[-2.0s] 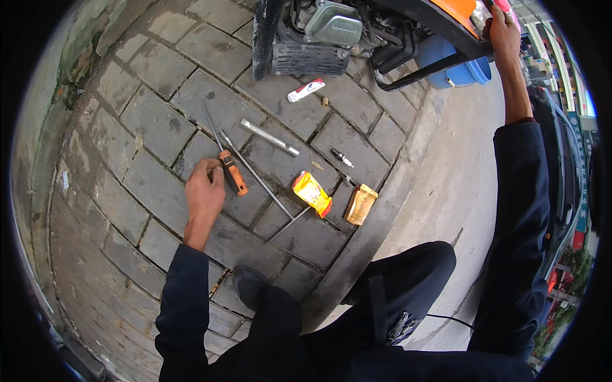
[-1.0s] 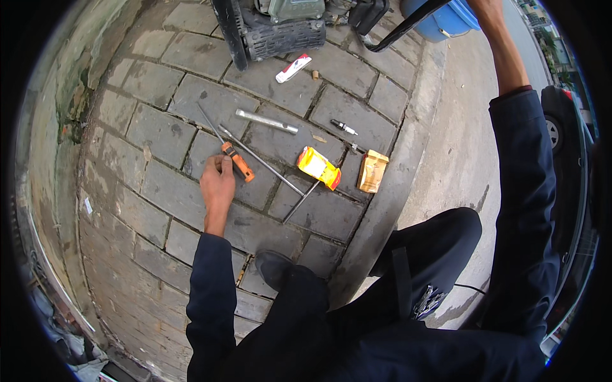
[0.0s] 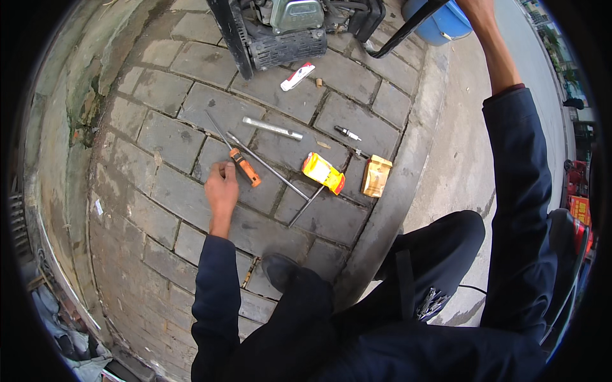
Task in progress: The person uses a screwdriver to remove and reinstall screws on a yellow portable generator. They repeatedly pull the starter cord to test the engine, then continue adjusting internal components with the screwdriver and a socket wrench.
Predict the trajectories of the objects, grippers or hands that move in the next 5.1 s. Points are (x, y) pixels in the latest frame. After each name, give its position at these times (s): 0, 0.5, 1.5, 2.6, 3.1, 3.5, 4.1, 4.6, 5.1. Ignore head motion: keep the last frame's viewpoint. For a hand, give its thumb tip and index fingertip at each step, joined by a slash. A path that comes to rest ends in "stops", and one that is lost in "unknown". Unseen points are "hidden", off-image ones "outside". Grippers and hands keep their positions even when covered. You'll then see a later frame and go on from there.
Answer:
silver tubular socket wrench: (273, 128) (273, 128) (273, 128) (273, 128) (281, 103) outside hidden hidden hidden
left hand: (228, 163)/(226, 165) (204, 155)/(203, 158) outside (217, 145)/(213, 146) (243, 116)/(239, 115) (305, 4)/outside (300, 11)/(296, 5) (296, 5)/outside (292, 7)/(291, 2)
right hand: outside outside outside (285, 169)/(287, 163) (298, 125)/(306, 122) outside/(372, 5) outside outside outside

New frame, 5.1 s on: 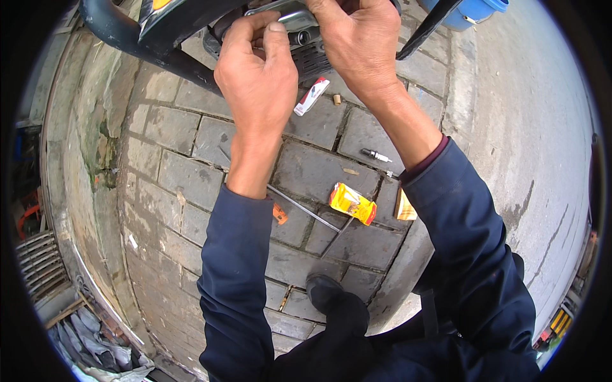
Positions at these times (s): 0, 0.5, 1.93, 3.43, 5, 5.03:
orange-handled screwdriver: (277, 212) (277, 212) (251, 206) (246, 65) (343, 150) (330, 151)
left hand: (276, 27)/(275, 19) (273, 20)/(270, 13) (259, 239)/(251, 227) (224, 102)/(217, 91) (353, 187)/(347, 187) (339, 188)/(333, 188)
right hand: outside outside (345, 43)/(344, 30) outside (336, 2)/(332, 9) (337, 3)/(332, 9)

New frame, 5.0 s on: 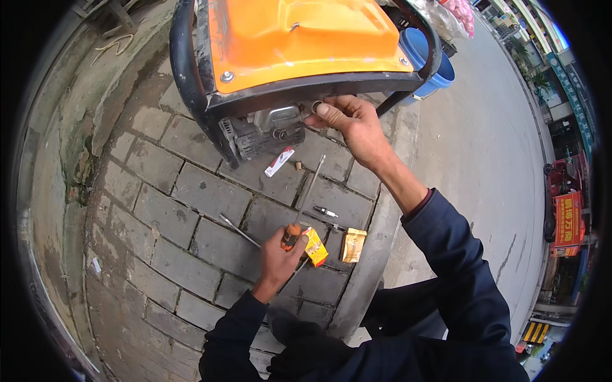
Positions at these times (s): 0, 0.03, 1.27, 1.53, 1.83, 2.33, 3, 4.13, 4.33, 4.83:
orange-handled screwdriver: (302, 206) (292, 207) (277, 166) (273, 166) (264, 161) (268, 159) (332, 131) (271, 227) (250, 231) (222, 233)
silver tubular socket wrench: (317, 108) (318, 108) (321, 94) (321, 96) hidden hidden hidden hidden hidden hidden
left hand: (309, 234)/(304, 234) (299, 234)/(293, 235) (268, 196)/(263, 206) (267, 193)/(260, 202) (257, 189)/(251, 199) (261, 185)/(255, 184) (347, 155)/(341, 148) (292, 244)/(288, 232) (273, 247)/(271, 237) (243, 247)/(245, 242)
right hand: (318, 105)/(312, 104) (318, 105)/(312, 104) (322, 97)/(310, 100) (323, 97)/(312, 99) (323, 97)/(311, 96) (323, 96)/(311, 95) (310, 98)/(305, 100) (298, 109)/(318, 123) (308, 112)/(324, 108) (317, 101)/(331, 105)

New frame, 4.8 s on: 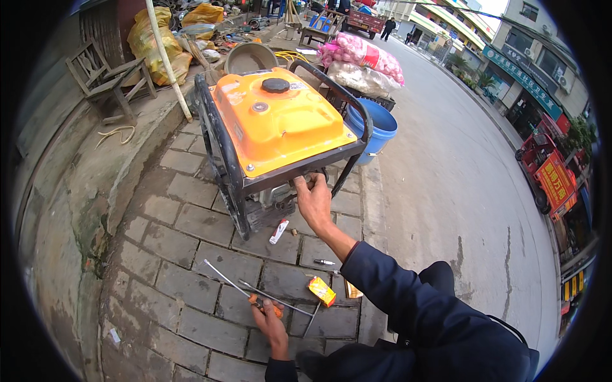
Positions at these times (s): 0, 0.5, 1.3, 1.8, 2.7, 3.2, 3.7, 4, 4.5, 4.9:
right hand: (300, 177)/(309, 178) (296, 172)/(308, 180) (293, 170)/(299, 165) (297, 166)/(303, 160) (296, 168)/(304, 161) (296, 167)/(306, 159) (295, 167)/(307, 160) (295, 169)/(304, 164) (297, 168)/(305, 169) (296, 171)/(306, 176)

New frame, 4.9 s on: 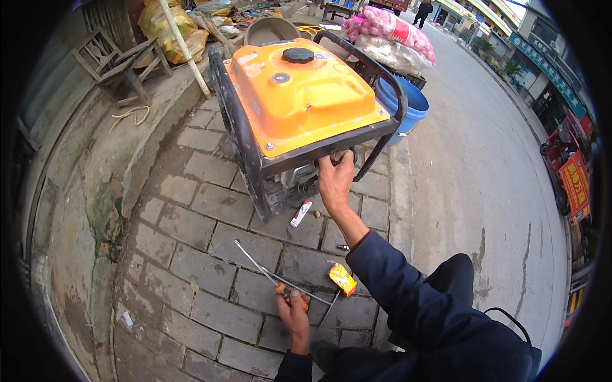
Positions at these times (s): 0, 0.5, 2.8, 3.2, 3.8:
orange-handled screwdriver: (271, 280) (272, 279) (287, 262) (290, 273) (243, 284)
left hand: (293, 291)/(293, 289) (296, 292)/(295, 287) (312, 278)/(306, 277) (314, 287)/(307, 284) (259, 297)/(252, 299)

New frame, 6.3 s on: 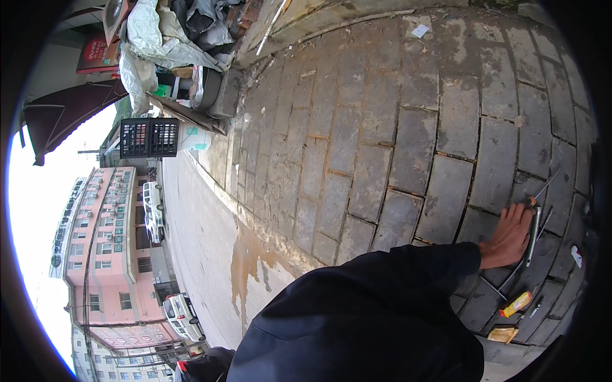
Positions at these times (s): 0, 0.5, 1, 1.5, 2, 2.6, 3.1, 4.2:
left hand: (522, 236)/(530, 211) (522, 238)/(531, 214) (525, 244)/(533, 220) (519, 235)/(529, 213) (520, 236)/(532, 218) (522, 244)/(533, 223) (522, 248)/(534, 228) (523, 255)/(535, 236)

